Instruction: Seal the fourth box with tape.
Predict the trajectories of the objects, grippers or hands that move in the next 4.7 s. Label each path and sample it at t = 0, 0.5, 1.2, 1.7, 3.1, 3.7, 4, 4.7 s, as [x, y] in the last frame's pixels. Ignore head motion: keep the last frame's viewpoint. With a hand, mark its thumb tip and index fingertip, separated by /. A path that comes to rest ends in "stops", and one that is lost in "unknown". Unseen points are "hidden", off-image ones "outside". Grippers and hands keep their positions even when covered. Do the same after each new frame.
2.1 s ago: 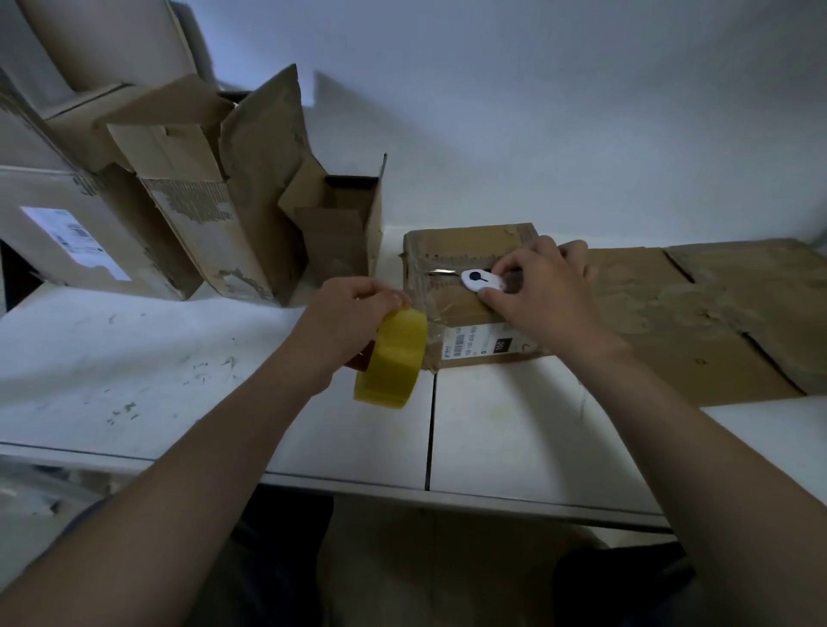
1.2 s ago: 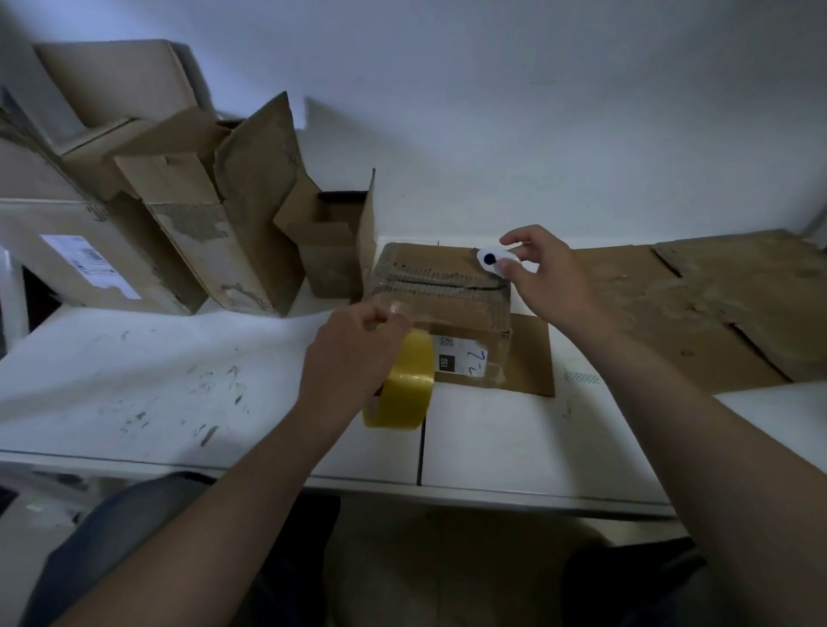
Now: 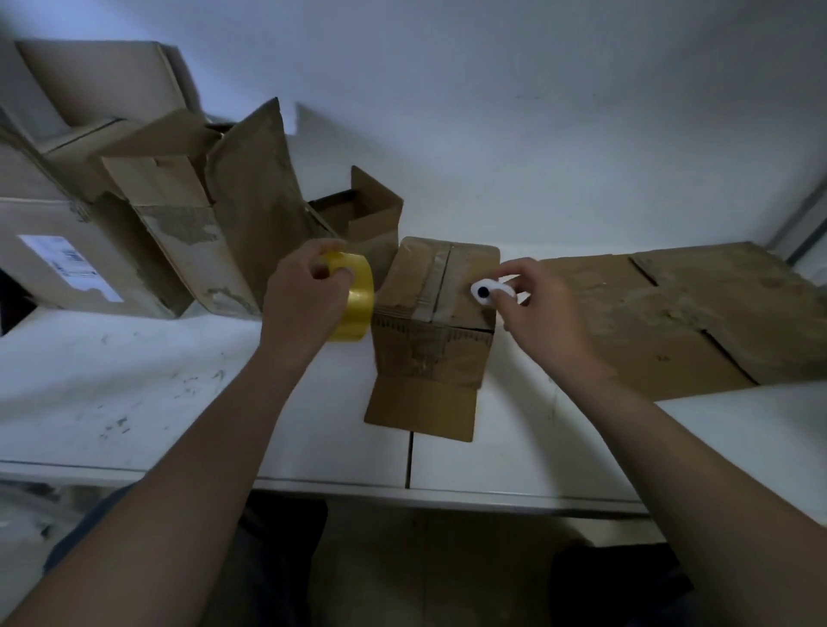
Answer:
yellow tape roll: [346, 296] [378, 338] [501, 377] [520, 389] [539, 336] [530, 336] stops
small white cutter: [490, 292] [531, 389] [538, 387] stops
taped cardboard box with a label: [435, 314] [457, 320] [457, 320] [457, 320] [457, 320] [445, 305] [444, 305] [451, 305]
left hand: [347, 266]/[346, 237] [382, 299]/[382, 267] [475, 323]/[474, 321] [483, 333]/[477, 338] [356, 300]/[355, 306] [379, 299]/[386, 286] [368, 276]/[367, 270] [471, 309]/[441, 268]
right hand: [495, 284]/[495, 273] [533, 383]/[532, 376] [501, 348]/[519, 299] [513, 345]/[511, 347] [527, 359]/[513, 330] [520, 356]/[507, 331] stops

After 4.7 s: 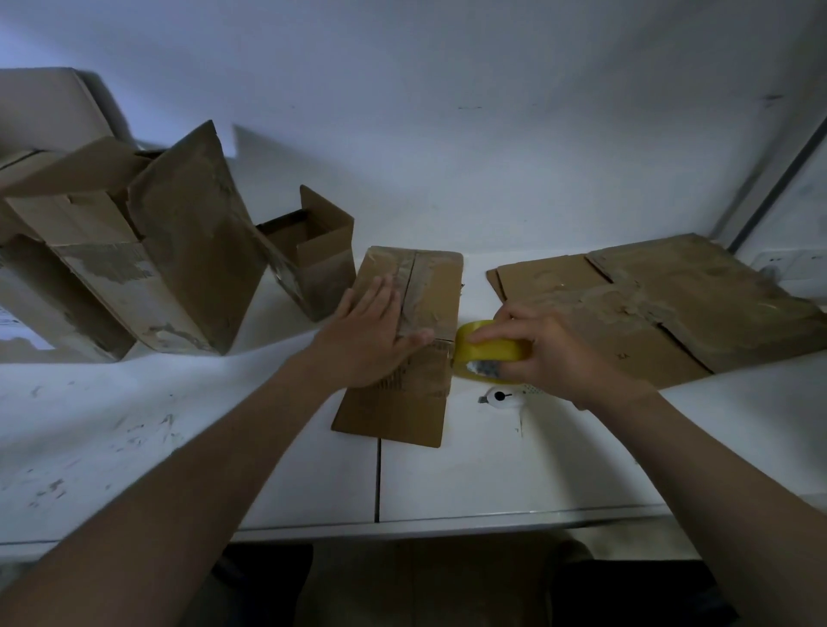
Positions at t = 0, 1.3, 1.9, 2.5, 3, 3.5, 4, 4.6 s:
yellow tape roll: [488, 352] [491, 366] [453, 376] [450, 374] [448, 370] [416, 393] [410, 398] [414, 415]
taped cardboard box with a label: [408, 323] [399, 326] [390, 321] stops
left hand: [427, 328]/[396, 285] [370, 341]/[324, 288] [351, 325]/[328, 329] [382, 319]/[310, 306] [425, 346]/[346, 304] [368, 357]/[379, 317] [354, 346]/[378, 317] [352, 347]/[368, 316]
right hand: [483, 371]/[467, 340] [489, 381]/[471, 347] [434, 383]/[424, 343] [439, 386]/[427, 352] [435, 390]/[429, 336] [399, 416]/[396, 366] [397, 416]/[398, 370] [393, 418]/[399, 372]

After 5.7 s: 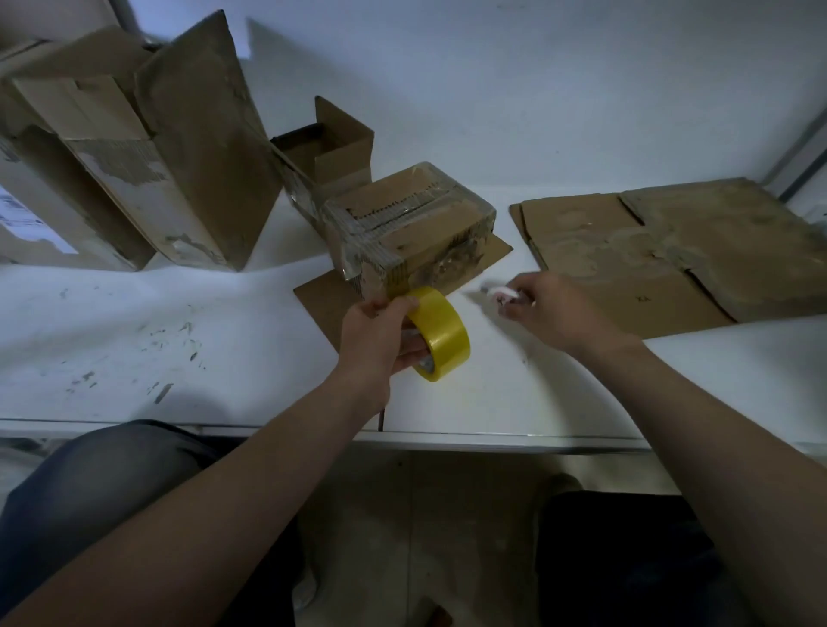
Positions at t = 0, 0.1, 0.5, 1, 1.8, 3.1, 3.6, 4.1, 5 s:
yellow tape roll: [434, 334] [438, 338] [440, 334] [438, 332] [441, 351] [441, 352] [429, 371] [426, 375] [322, 305]
small white cutter: [505, 295] [494, 269] [415, 230] [398, 246] [390, 247] [440, 280] [415, 282] [444, 303] [464, 317]
left hand: [416, 299]/[398, 298] [416, 301]/[407, 298] [415, 297]/[405, 292] [411, 292]/[405, 290] [417, 311]/[416, 317] [412, 308]/[410, 310] [415, 314]/[415, 319] [414, 319]/[412, 328] [333, 244]/[334, 248]
right hand: [503, 307]/[506, 312] [489, 278]/[484, 275] [422, 234]/[412, 241] [409, 239]/[395, 248] [393, 241]/[383, 247] [443, 284]/[428, 281] [420, 284]/[411, 266] [440, 307]/[427, 303] [377, 275]/[371, 243]

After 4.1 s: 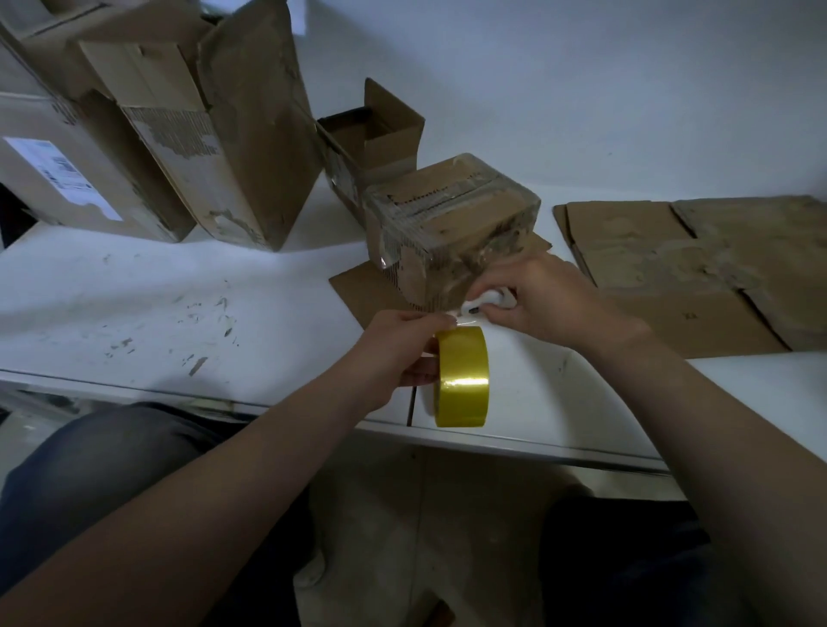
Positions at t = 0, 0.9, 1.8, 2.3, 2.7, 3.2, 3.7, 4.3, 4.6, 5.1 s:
yellow tape roll: [461, 375] [360, 290] [364, 299] [365, 300] [388, 301] [433, 328] [446, 337] stops
small white cutter: [487, 303] [513, 324] stops
taped cardboard box with a label: [448, 230] [444, 228] [447, 221] [450, 229] [458, 218] [465, 210] stops
left hand: [455, 317]/[450, 325] [378, 232]/[378, 236] [379, 240]/[376, 240] [380, 241]/[378, 240] [400, 249]/[405, 245] [439, 283]/[451, 261] [452, 297]/[443, 278] [444, 285]/[441, 289] [447, 283]/[450, 293] [455, 291]/[444, 277]
right hand: [482, 307]/[469, 301] [422, 268]/[416, 234] [412, 253]/[425, 226] [447, 253]/[445, 227] [465, 237]/[455, 216] [453, 273]/[452, 281] [457, 282]/[462, 290] [457, 288]/[449, 271] [463, 289]/[470, 284] [461, 288]/[457, 287]

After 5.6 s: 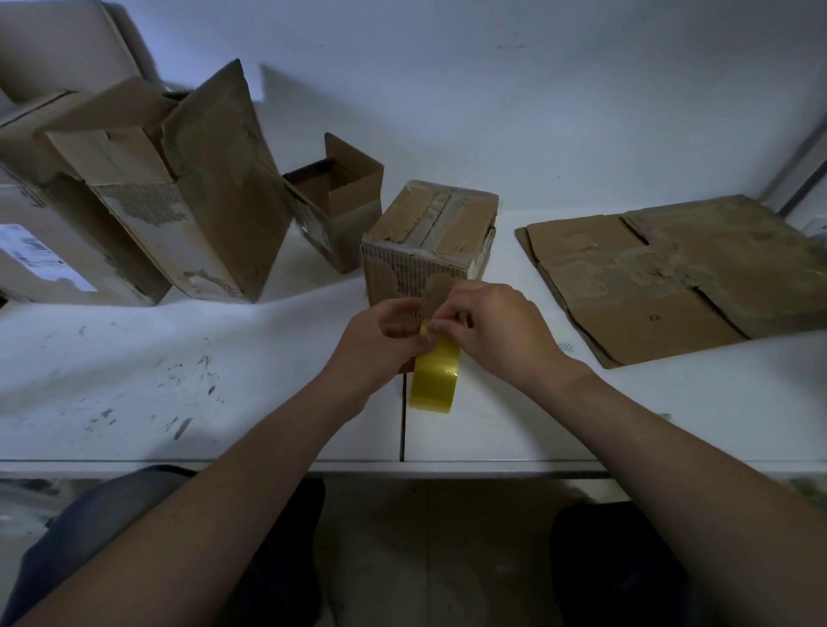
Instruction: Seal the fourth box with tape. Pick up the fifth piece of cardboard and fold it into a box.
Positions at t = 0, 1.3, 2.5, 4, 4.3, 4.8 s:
yellow tape roll: [435, 370] [309, 331] [288, 324] stops
taped cardboard box with a label: [430, 246] [428, 256] [444, 215] [449, 221] [433, 223] [366, 222]
left hand: [435, 336]/[421, 304] [316, 323]/[319, 306] [392, 214]/[393, 200] [409, 249]/[401, 235] [388, 257]/[379, 231] [342, 261]/[338, 227]
right hand: [430, 322]/[432, 327] [467, 263]/[461, 248] [474, 208]/[494, 199] [496, 233]/[501, 217] [470, 264]/[481, 253] [404, 272]/[398, 236]

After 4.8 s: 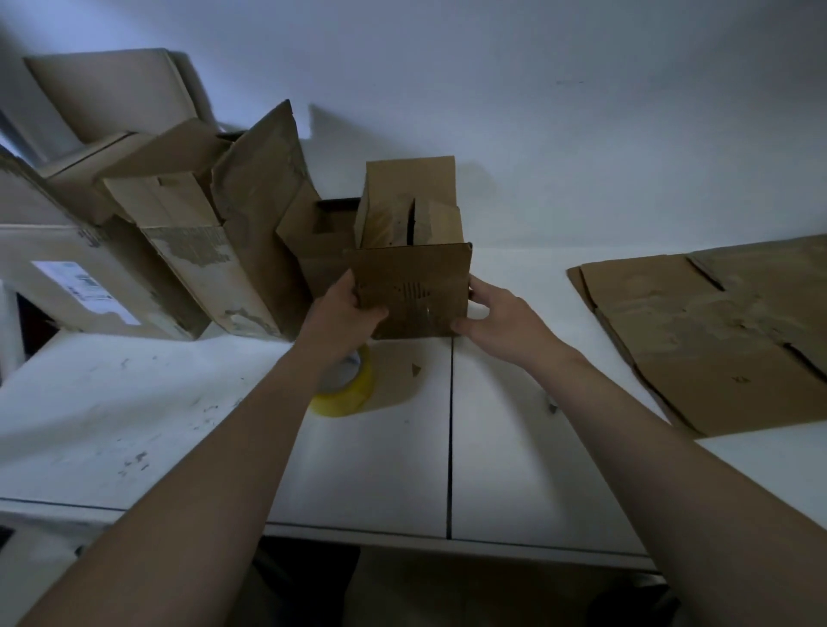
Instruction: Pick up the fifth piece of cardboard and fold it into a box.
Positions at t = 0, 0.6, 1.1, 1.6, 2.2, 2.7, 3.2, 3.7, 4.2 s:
large foldable cardboard carton: [717, 330] [717, 330] [717, 330] [754, 319] [748, 271] [668, 216] [641, 222] [646, 218] [658, 202]
left hand: [387, 306]/[384, 270] [398, 348]/[378, 298] [661, 406]/[645, 366] [752, 401]/[731, 366] [636, 255]/[621, 257] [547, 204]/[532, 207] [558, 183]/[539, 185] [578, 184]/[554, 163] [669, 199]/[651, 207]
right hand: [453, 319]/[446, 280] [498, 347]/[504, 289] [718, 414]/[715, 388] outside/[809, 389] [801, 342]/outside [771, 269]/[785, 261] [753, 331]/[819, 240] [747, 310]/[778, 270] [772, 299]/[805, 233]

